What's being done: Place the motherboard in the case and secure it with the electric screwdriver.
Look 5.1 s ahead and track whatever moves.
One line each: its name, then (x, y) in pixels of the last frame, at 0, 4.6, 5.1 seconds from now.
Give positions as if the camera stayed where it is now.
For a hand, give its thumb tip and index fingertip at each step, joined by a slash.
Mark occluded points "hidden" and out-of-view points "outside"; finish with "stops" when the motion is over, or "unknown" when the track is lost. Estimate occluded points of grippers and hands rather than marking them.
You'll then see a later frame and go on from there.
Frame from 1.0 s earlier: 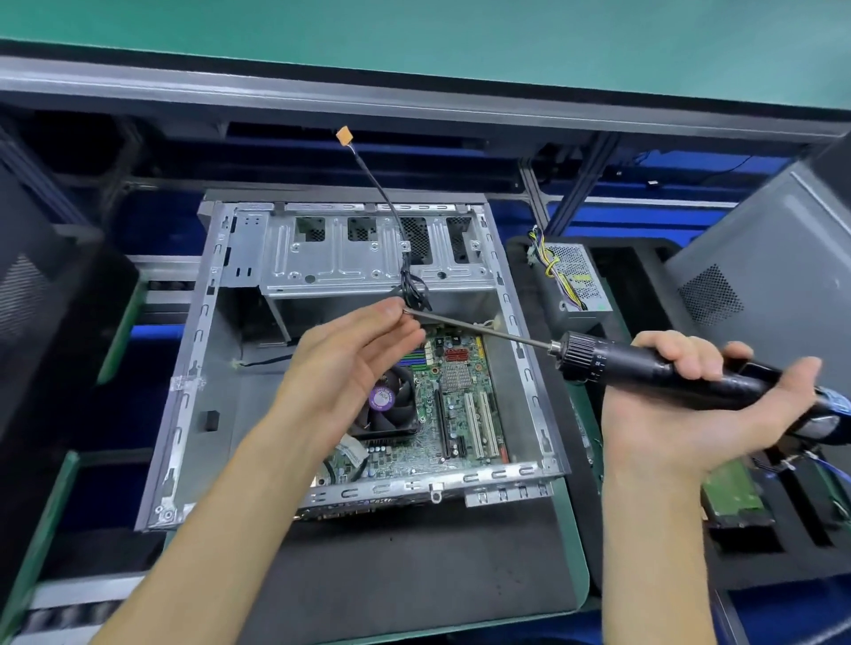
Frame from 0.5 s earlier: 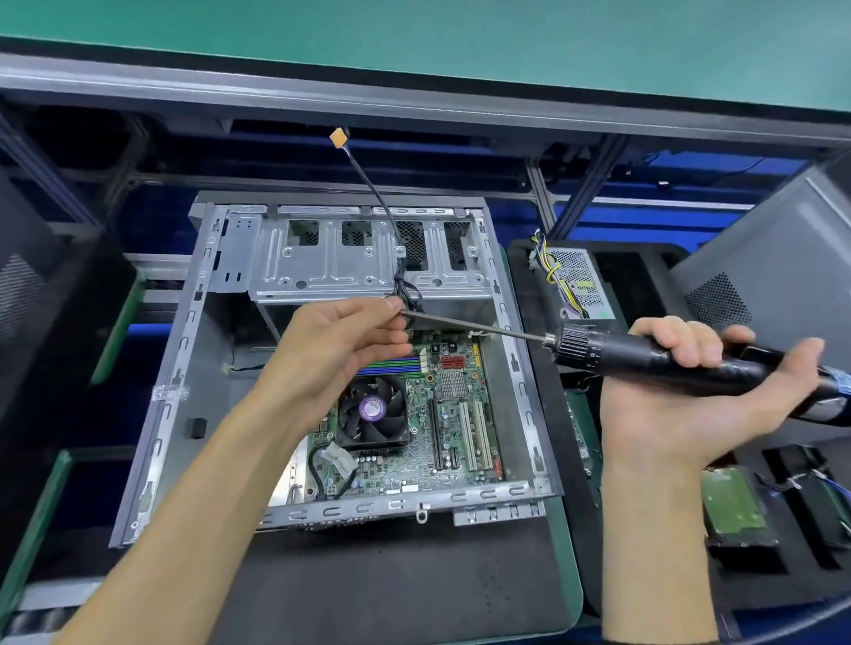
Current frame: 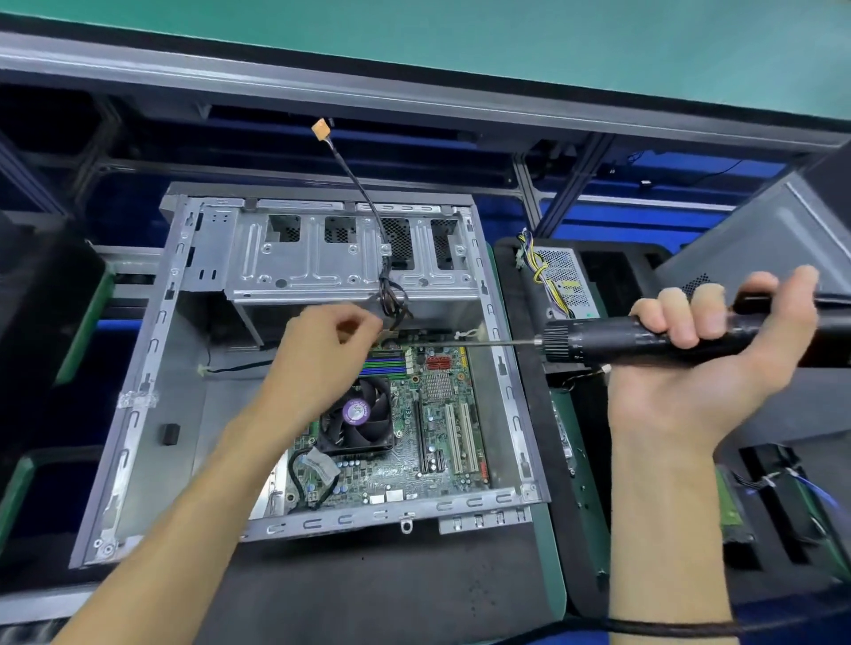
black electric screwdriver: (665, 340) hidden (550, 273)
small screw: (404, 344) (447, 373) hidden
left hand: (375, 319)/(382, 329) (387, 453)/(384, 366) (396, 454)/(384, 364)

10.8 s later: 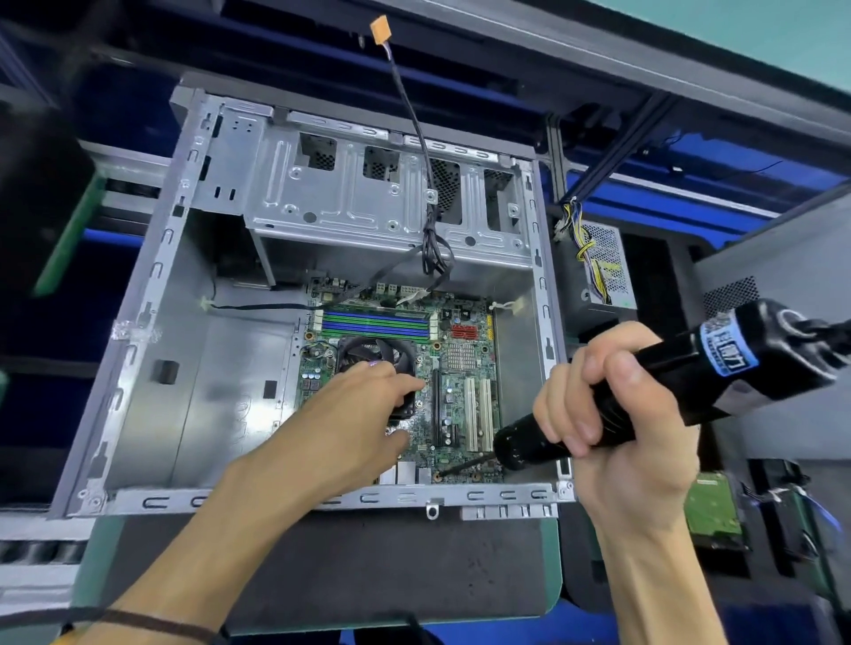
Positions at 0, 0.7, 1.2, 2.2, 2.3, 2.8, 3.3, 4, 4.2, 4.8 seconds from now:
black electric screwdriver: (645, 392) (630, 392) (609, 384) (582, 393) (581, 402) (614, 402) hidden hidden hidden hidden
right hand: (604, 356)/(585, 381) (571, 360)/(559, 384) (518, 365)/(543, 390) (502, 374)/(515, 396) (496, 382)/(508, 403) (536, 380)/(534, 391) unknown

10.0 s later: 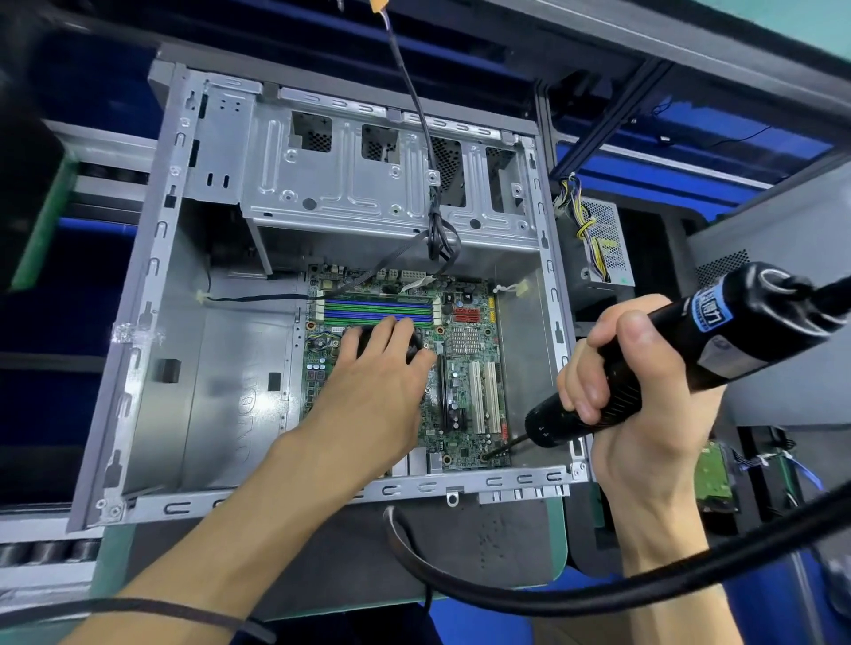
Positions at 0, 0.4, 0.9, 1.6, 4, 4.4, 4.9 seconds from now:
black electric screwdriver: (665, 352) (649, 354) (655, 356) (660, 362) hidden hidden outside
right hand: (620, 319)/(603, 344) (598, 323)/(596, 347) (597, 323)/(598, 361) (590, 312)/(580, 338) unknown

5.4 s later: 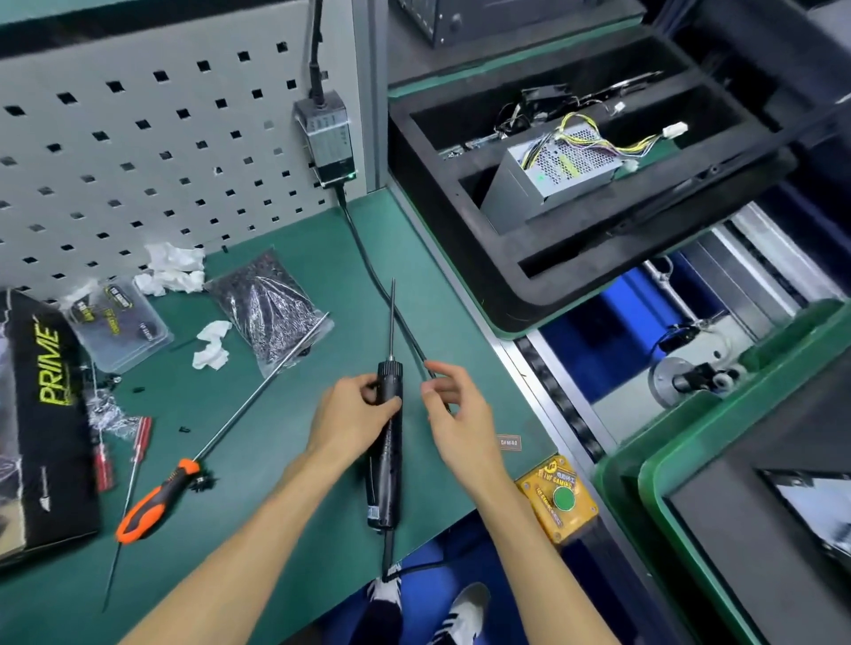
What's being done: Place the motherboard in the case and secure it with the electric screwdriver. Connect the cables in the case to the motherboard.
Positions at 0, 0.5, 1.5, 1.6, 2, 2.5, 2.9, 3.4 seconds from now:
black electric screwdriver: (386, 436) (383, 439) outside outside outside hidden hidden hidden
left hand: (401, 397)/(392, 383) (390, 389)/(373, 367) outside outside outside outside outside outside
right hand: (427, 388)/(424, 365) (451, 387)/(447, 364) outside outside outside outside outside outside

